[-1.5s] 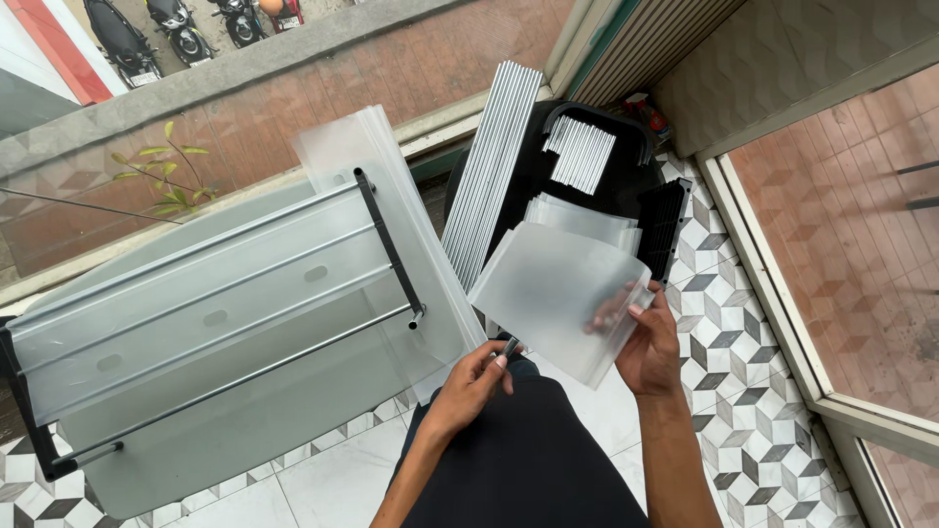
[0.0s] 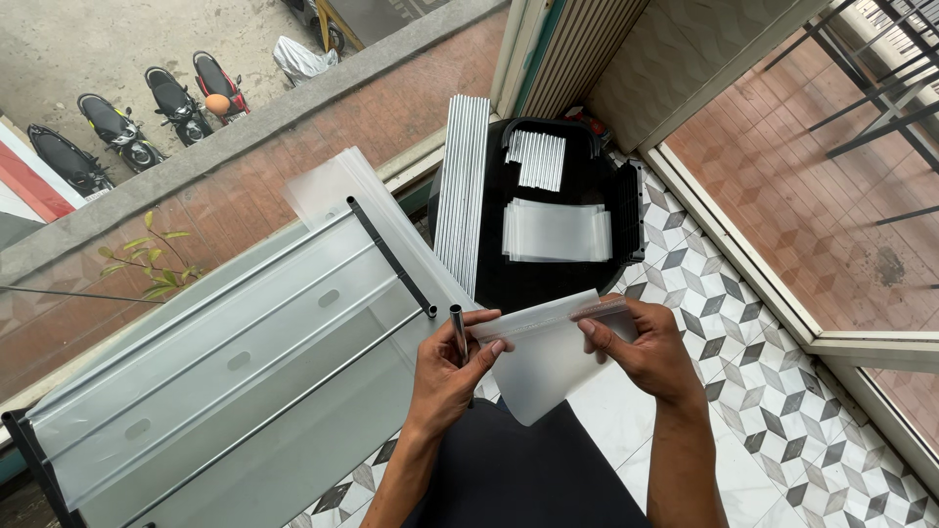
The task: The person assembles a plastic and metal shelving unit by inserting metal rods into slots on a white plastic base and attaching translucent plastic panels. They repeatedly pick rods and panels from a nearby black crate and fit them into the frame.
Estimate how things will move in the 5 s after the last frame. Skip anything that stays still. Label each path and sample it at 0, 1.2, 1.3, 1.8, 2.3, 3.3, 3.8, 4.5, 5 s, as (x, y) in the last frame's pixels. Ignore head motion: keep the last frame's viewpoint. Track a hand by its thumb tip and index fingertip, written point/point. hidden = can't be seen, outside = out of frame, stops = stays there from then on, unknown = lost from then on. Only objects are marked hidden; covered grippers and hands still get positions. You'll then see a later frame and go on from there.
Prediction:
translucent plastic side panel: (546, 352) (541, 365) (541, 364) (588, 367) (589, 376) (560, 373) (536, 376) (445, 240) (444, 231)
short silver metal tube: (461, 337) (470, 342) (470, 341) (489, 353) (493, 364) (483, 346) (495, 313) (373, 183) (377, 164)
left hand: (502, 345)/(499, 315) (506, 354)/(504, 322) (505, 353)/(503, 322) (495, 353)/(512, 331) (504, 361)/(520, 341) (467, 366)/(468, 350) (485, 332)/(482, 331) (359, 205)/(355, 189) (355, 196)/(355, 175)
right hand: (583, 330)/(578, 321) (580, 333)/(567, 326) (580, 331)/(567, 327) (645, 337)/(632, 324) (644, 336)/(630, 325) (579, 321)/(566, 313) (541, 325)/(529, 314) (516, 305)/(514, 293) (516, 302)/(517, 289)

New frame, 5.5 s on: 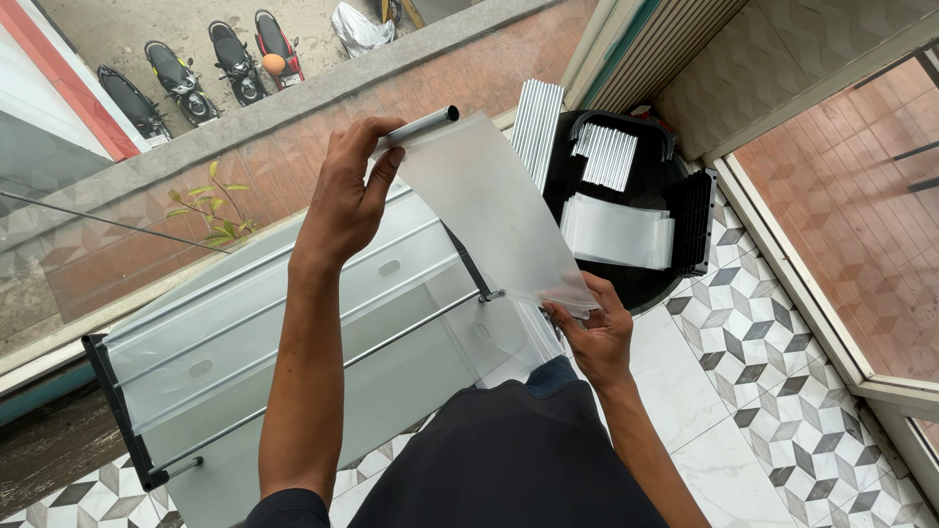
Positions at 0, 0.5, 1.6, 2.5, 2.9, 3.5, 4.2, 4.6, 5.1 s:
translucent plastic side panel: (491, 213) (439, 210) (424, 224) (419, 243) (427, 236) (422, 242) (424, 245) stops
short silver metal tube: (411, 131) (357, 143) (383, 164) (377, 174) (381, 171) (380, 174) (373, 191) (379, 187) (389, 188)
left hand: (403, 151)/(402, 130) (358, 164)/(373, 151) (376, 145)/(390, 172) (377, 152)/(393, 176) (382, 148)/(398, 171) (380, 151)/(391, 174) (376, 170)/(386, 191) (383, 166)/(393, 188) (392, 166)/(400, 190)
right hand: (551, 308)/(565, 279) (505, 303)/(512, 293) (487, 307)/(480, 277) (449, 243)/(445, 219) (485, 305)/(480, 284) (476, 308)/(484, 292) (485, 305)/(489, 290) (436, 233)/(435, 229) (432, 244)/(427, 238)

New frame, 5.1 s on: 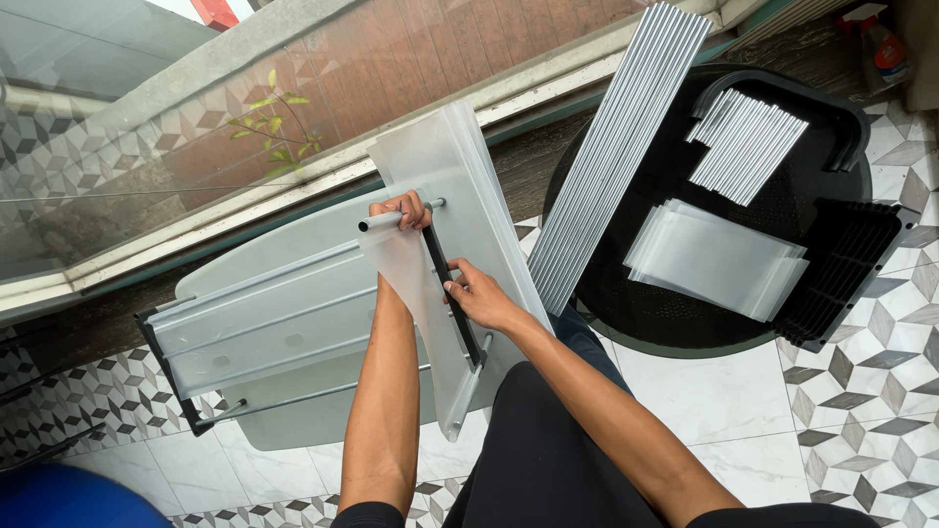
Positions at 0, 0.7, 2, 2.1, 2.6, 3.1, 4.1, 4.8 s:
translucent plastic side panel: (425, 317) (424, 320) (439, 328) (434, 327) (430, 326) (449, 329) (435, 317) (435, 318)
short silver metal tube: (392, 219) (398, 216) (407, 222) (406, 222) (409, 226) (409, 226) (395, 223) (387, 227)
left hand: (389, 204)/(400, 230) (396, 160)/(406, 191) (386, 154)/(404, 200) (371, 155)/(395, 180) (484, 413)/(421, 373) (482, 398)/(466, 358) (493, 401)/(468, 358) (494, 401)/(468, 358)
right hand: (443, 282)/(442, 265) (449, 287)/(449, 276) (451, 290)/(451, 277) (452, 289)/(452, 275) (458, 286)/(458, 272) (482, 273)/(465, 259) (391, 217)/(422, 228) (375, 178)/(405, 225)

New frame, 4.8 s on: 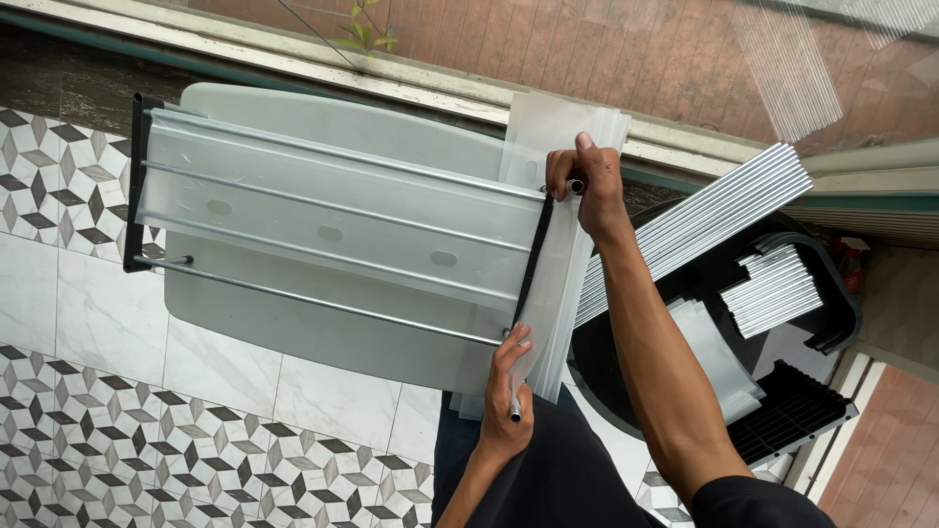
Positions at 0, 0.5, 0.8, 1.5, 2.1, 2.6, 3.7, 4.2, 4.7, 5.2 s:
translucent plastic side panel: (549, 293) (547, 294) (551, 287) (548, 290) (521, 257) stops
short silver metal tube: (566, 188) (567, 191) (572, 182) (553, 160) stops
left hand: (520, 390)/(528, 341) (524, 392)/(529, 343) (522, 387)/(529, 341) (534, 423)/(520, 362) (443, 356)/(453, 320) (452, 347)/(462, 338) (504, 447)/(519, 431) (545, 435)/(558, 432) (580, 442)/(591, 440) (644, 385)/(643, 368)
right hand: (586, 139)/(565, 195) (573, 144)/(568, 190) (576, 141)/(569, 185) (569, 368)/(565, 339) (543, 408)/(562, 383) (528, 409)/(548, 379) (643, 505)/(634, 488) (609, 522)/(603, 507) (679, 468)/(672, 457) (766, 320)/(762, 322)

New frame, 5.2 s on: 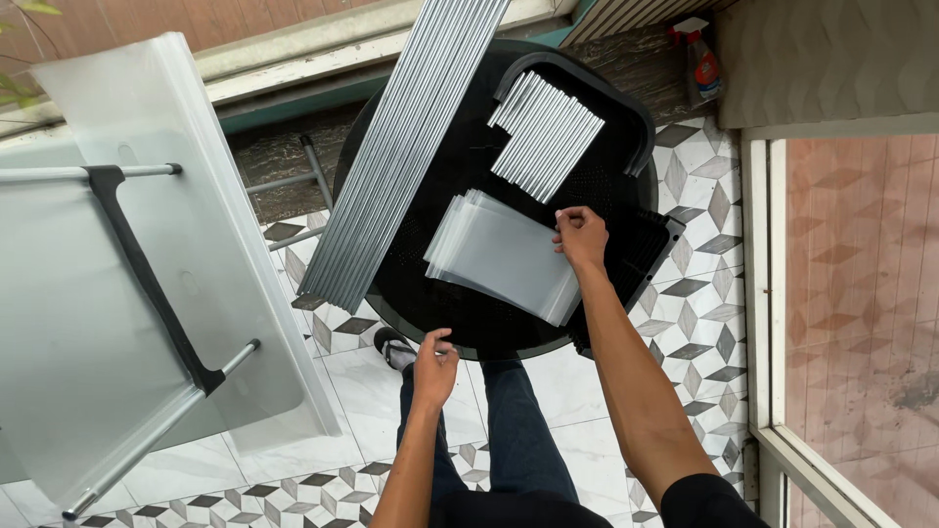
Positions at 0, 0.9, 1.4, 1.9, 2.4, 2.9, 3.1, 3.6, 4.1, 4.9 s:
translucent plastic side panel: (506, 257) (519, 262) outside outside outside outside outside outside outside outside
short silver metal tube: hidden (602, 228) (509, 469) outside outside outside outside outside outside outside
left hand: (454, 350)/(449, 329) (466, 294)/(458, 278) outside outside outside outside outside outside outside outside
right hand: (558, 211)/(559, 214) (569, 246)/(588, 231) (496, 459)/(478, 463) outside outside outside outside outside outside outside

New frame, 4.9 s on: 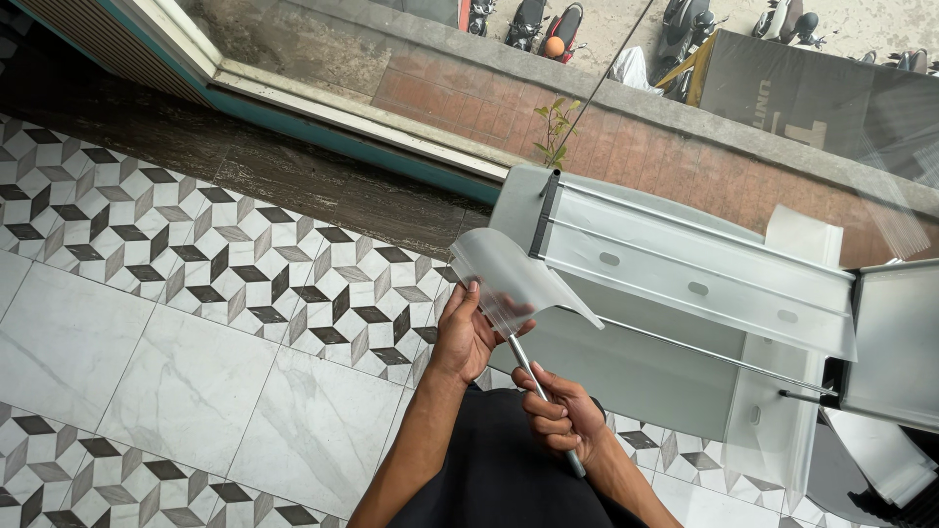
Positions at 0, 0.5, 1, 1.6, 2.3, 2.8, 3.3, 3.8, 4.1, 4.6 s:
translucent plastic side panel: (516, 279) (523, 267) (517, 214) (522, 232) (558, 195) (556, 191) (546, 189) (541, 197) (541, 203) (562, 210)
short silver metal tube: (543, 400) (524, 340) (524, 289) (526, 277) (540, 291) stops
left hand: (470, 282)/(491, 280) (491, 277)/(504, 268) (505, 271)/(499, 256) (510, 284)/(503, 278) (550, 296)/(541, 293) (549, 296)/(540, 296) (547, 292)/(536, 298) (546, 294)/(535, 295) (539, 297)/(529, 299) (541, 311)/(526, 292)
right hand: (538, 365)/(539, 386) (524, 358)/(530, 373) (534, 328)/(538, 309) (547, 337)/(540, 330) (520, 300)/(525, 286) (519, 300)/(524, 294) (519, 302)/(523, 302) (525, 298)/(528, 302) (523, 304)/(527, 297) (561, 356)/(561, 343)

